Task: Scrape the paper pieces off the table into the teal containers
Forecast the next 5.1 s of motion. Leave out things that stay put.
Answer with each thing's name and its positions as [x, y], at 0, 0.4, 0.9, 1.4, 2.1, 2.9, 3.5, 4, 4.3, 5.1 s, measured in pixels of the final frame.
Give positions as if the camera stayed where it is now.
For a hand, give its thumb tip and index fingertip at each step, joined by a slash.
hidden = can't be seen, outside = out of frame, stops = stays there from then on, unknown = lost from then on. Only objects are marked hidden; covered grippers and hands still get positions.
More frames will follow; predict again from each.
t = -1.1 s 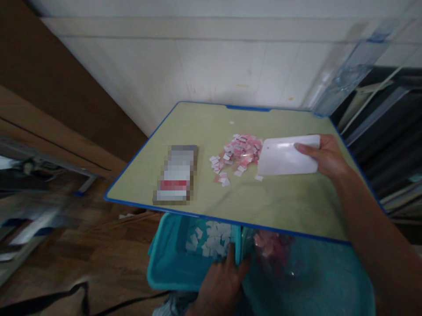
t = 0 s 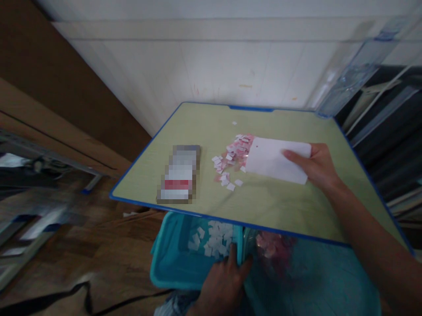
white plastic scraper card: [278, 160] [275, 162] [276, 161] [278, 163] [281, 163] [291, 162] [271, 167] [283, 163] [271, 171] [256, 176]
bunch of white paper pieces: [229, 182] [229, 182] [229, 182] [229, 182] [229, 182] [229, 182] [231, 184] [232, 184] [230, 186] [226, 194]
right hand: [282, 155]/[285, 160] [281, 157]/[284, 162] [281, 157]/[286, 162] [281, 159]/[285, 164] [284, 158]/[287, 161] [293, 157]/[297, 161] [276, 165]/[283, 169] [287, 156]/[290, 160] [275, 166]/[277, 169] [261, 173]/[266, 180]

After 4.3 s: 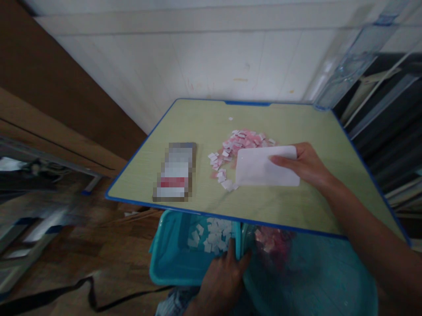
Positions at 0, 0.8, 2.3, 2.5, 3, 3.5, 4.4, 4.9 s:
white plastic scraper card: [267, 166] [253, 171] [235, 188] [232, 193] [238, 187] [257, 167] [251, 177] [255, 171]
bunch of white paper pieces: [227, 183] [222, 190] [204, 208] [202, 214] hidden hidden hidden hidden
right hand: [271, 161]/[274, 164] [257, 169]/[263, 176] [243, 185]/[255, 195] [240, 191]/[251, 199] [246, 184]/[256, 190] [262, 165]/[264, 170] [256, 173]/[258, 177] [261, 168]/[261, 173]

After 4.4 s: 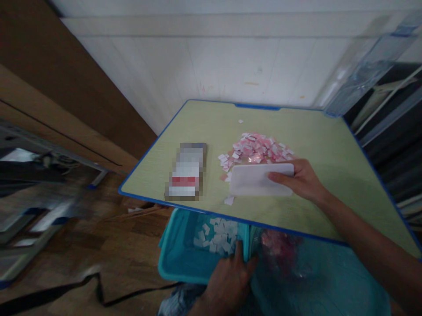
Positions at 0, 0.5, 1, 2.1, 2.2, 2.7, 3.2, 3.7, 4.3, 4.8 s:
white plastic scraper card: [262, 180] [267, 174] [255, 185] [261, 172] [258, 176] [273, 172] [274, 169] [261, 173] [252, 184] [244, 198]
small cluster of white paper pieces: hidden hidden hidden hidden hidden [230, 181] [230, 181] [228, 191] [225, 203] [217, 216]
right hand: [268, 176]/[268, 180] [273, 171]/[272, 176] [260, 184]/[266, 189] [268, 171]/[266, 173] [265, 174]/[265, 178] [277, 167]/[282, 175] [277, 164]/[282, 174] [269, 170]/[270, 176] [259, 181]/[267, 190] [252, 198]/[260, 204]

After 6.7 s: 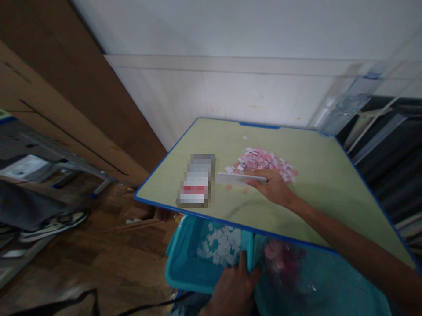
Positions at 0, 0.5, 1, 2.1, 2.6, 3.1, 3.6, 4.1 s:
white plastic scraper card: [241, 178] [251, 190] [292, 210] [289, 189] [281, 176] [284, 171] [285, 175] [291, 176]
right hand: [248, 181]/[241, 177] [256, 190]/[246, 190] [315, 213]/[294, 211] [297, 194]/[287, 191] [288, 177]/[280, 175] [291, 172]/[287, 172] [292, 176]/[289, 176] [298, 177]/[296, 179]

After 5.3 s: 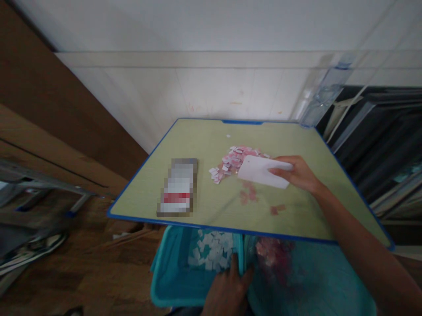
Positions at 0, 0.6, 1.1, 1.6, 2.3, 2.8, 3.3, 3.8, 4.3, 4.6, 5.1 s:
white plastic scraper card: [265, 171] [263, 177] [253, 201] [306, 217] [298, 188] [303, 211] [308, 219] [302, 202] [303, 180] [281, 151] [276, 162]
bunch of pink paper pieces: [249, 194] [249, 194] hidden hidden [293, 220] [295, 238] hidden hidden hidden hidden hidden
right hand: [270, 171]/[269, 172] [271, 180]/[264, 178] [271, 194]/[264, 204] [319, 212]/[315, 221] [305, 190]/[301, 185] [309, 212]/[304, 205] [320, 223]/[318, 221] [311, 205]/[307, 199] [312, 183]/[314, 163] [287, 151]/[289, 150] [280, 162]/[276, 162]

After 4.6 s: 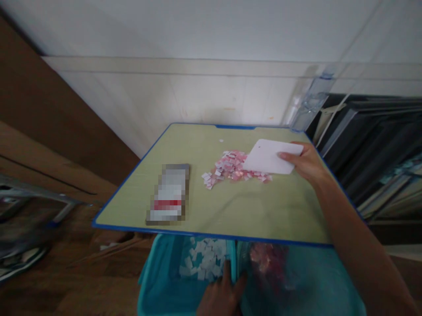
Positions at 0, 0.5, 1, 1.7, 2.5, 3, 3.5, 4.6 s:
white plastic scraper card: [272, 156] [267, 167] [260, 170] [270, 181] [263, 172] [263, 169] [257, 178] [245, 184]
bunch of pink paper pieces: hidden hidden [239, 186] [240, 197] [243, 200] stops
right hand: [278, 156]/[280, 155] [270, 167]/[267, 167] [266, 170]/[263, 170] [273, 178]/[271, 178] [268, 173]/[264, 173] [268, 170]/[265, 170] [260, 178]/[257, 176] [253, 184]/[249, 181]

